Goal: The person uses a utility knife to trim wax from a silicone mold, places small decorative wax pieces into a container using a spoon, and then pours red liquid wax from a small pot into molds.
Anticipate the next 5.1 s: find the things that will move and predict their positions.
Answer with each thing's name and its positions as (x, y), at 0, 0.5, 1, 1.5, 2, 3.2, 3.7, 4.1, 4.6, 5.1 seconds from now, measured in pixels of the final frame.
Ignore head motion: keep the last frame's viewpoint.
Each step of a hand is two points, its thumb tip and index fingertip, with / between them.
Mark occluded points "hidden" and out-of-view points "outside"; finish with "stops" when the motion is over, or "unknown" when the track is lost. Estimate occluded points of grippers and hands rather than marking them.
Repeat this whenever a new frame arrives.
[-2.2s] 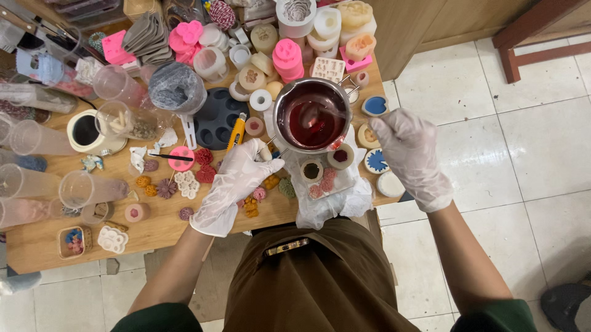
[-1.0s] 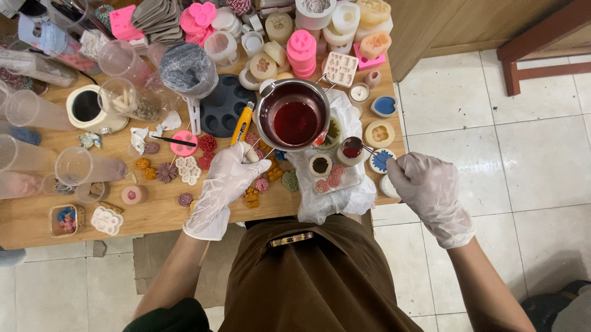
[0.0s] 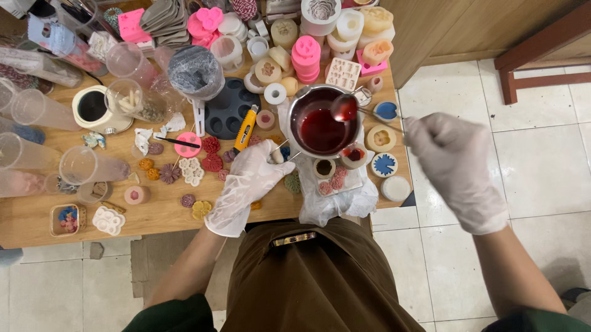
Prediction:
small steel melting pot: (324, 121) (321, 122) (266, 123) (193, 142) (115, 156) (42, 165) (116, 134) (193, 107) (237, 104) (273, 104)
metal spoon with wire handle: (367, 112) (340, 127) (285, 127) (212, 139) (142, 150) (66, 162) (143, 137) (219, 114) (261, 113) (290, 115)
white multi-flower silicone mold: (191, 171) (191, 171) (191, 171) hidden hidden (183, 167) (168, 157) (312, 180) (292, 139) (292, 134)
left hand: (293, 168)/(275, 165) (290, 169)/(271, 168) (245, 175)/(229, 181) (188, 197)/(176, 205) (109, 214)/(92, 225) (19, 226)/(3, 232) (76, 186)/(65, 184) (151, 159)/(136, 155) (193, 149)/(179, 144) (226, 143)/(211, 135)
right hand: (408, 122)/(416, 143) (374, 148)/(383, 151) (303, 125)/(315, 123) (397, 113)/(394, 125) (304, 113)/(305, 116) (208, 177)/(213, 154) (221, 182)/(241, 146) (342, 214)/(353, 174) (316, 169)/(335, 138) (310, 163)/(336, 136)

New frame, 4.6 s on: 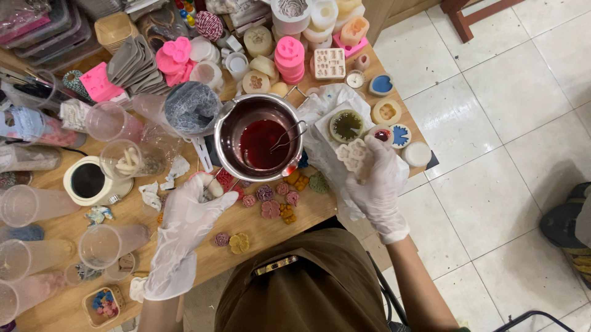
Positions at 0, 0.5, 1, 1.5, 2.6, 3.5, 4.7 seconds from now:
small steel melting pot: (259, 138) (297, 126) (341, 129) (349, 125) (331, 124) (303, 123) (306, 124)
metal spoon with wire handle: (284, 139) (317, 131) (352, 135) (360, 132) (396, 134) (398, 148) (396, 142)
white multi-flower silicone mold: (354, 156) (363, 152) (371, 159) stops
left hand: (233, 198)/(217, 199) (266, 180)/(248, 179) (302, 178)/(283, 175) (309, 175)/(290, 172) (300, 170)/(283, 168) (276, 175)/(257, 176) (279, 176)/(260, 175)
right hand: (357, 172)/(371, 138) (353, 169)/(374, 136) (372, 127)/(389, 144) (379, 123)/(391, 143) (436, 114)/(438, 147) (427, 138)/(432, 164) (433, 133)/(434, 167)

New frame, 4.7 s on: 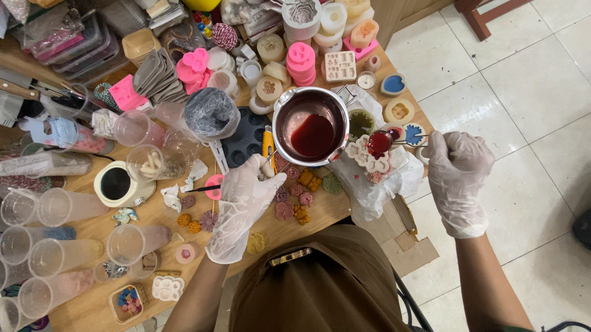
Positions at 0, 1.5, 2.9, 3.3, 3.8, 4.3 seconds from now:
metal spoon with wire handle: (400, 142) (397, 149) (390, 151) (386, 154) (395, 146) (392, 151)
right hand: (437, 132)/(439, 166) (414, 153)/(423, 175) (416, 156)/(426, 179) (409, 165)/(418, 180) (409, 156)/(419, 176) (422, 150)/(427, 180)

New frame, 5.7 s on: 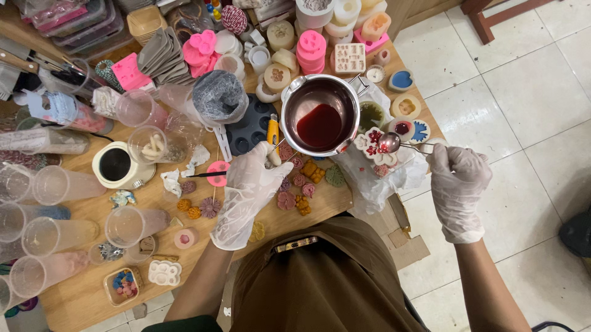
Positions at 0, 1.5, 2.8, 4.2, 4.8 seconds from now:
small steel melting pot: (320, 115) (358, 119) (325, 110) stops
metal spoon with wire handle: (407, 145) (388, 126) (400, 143) (387, 139) (389, 140)
left hand: (292, 167)/(274, 166) (320, 162)/(304, 156) (296, 159)/(279, 157) stops
right hand: (438, 146)/(438, 176) (424, 119)/(422, 149) (435, 142)/(430, 169) (404, 153)/(411, 163) (413, 150)/(419, 165)

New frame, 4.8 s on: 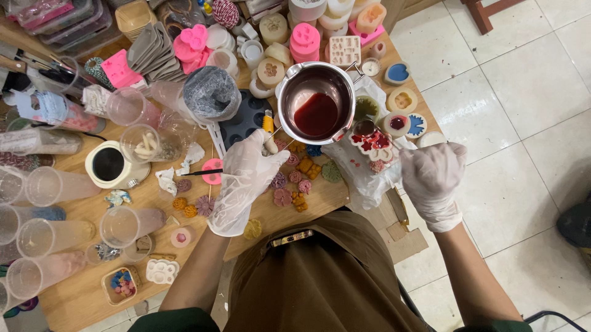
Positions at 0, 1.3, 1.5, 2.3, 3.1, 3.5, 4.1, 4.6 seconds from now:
small steel melting pot: (316, 103) (334, 112) (328, 111) (335, 111) (353, 115) (336, 111) stops
metal spoon with wire handle: (383, 136) (406, 139) (399, 147) (409, 138) (387, 124) (405, 142) (402, 147) (410, 147)
left hand: (287, 156)/(270, 154) (300, 158)/(284, 153) (295, 158)/(279, 153) (300, 158)/(284, 153) (314, 160)/(297, 154) (300, 155)/(284, 150) stops
right hand: (408, 145)/(414, 160) (442, 140)/(441, 168) (421, 159)/(429, 180) (444, 154)/(439, 178) (429, 122)/(426, 153) (444, 140)/(437, 170) (433, 153)/(436, 178) (446, 152)/(447, 180)

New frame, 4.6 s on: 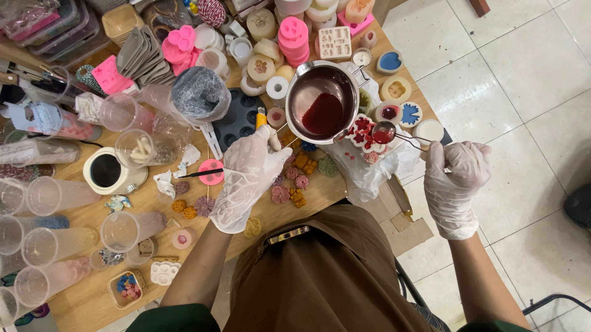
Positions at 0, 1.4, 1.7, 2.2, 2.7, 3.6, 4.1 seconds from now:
small steel melting pot: (322, 102) (323, 101) (324, 102) (326, 102) (324, 102) (299, 120) (193, 180)
metal spoon with wire handle: (403, 137) (402, 140) (400, 139) (389, 143) (391, 143) (322, 116) (193, 172)
left hand: (289, 152)/(272, 148) (289, 152)/(273, 149) (290, 153)/(273, 149) (291, 153)/(273, 150) (290, 154)/(272, 149) (271, 174)/(253, 173) (196, 234)/(181, 243)
right hand: (439, 141)/(442, 170) (425, 153)/(433, 176) (421, 152)/(431, 173) (406, 161)/(414, 172) (406, 163)/(414, 173) (355, 108)/(362, 129) (208, 147)/(230, 149)

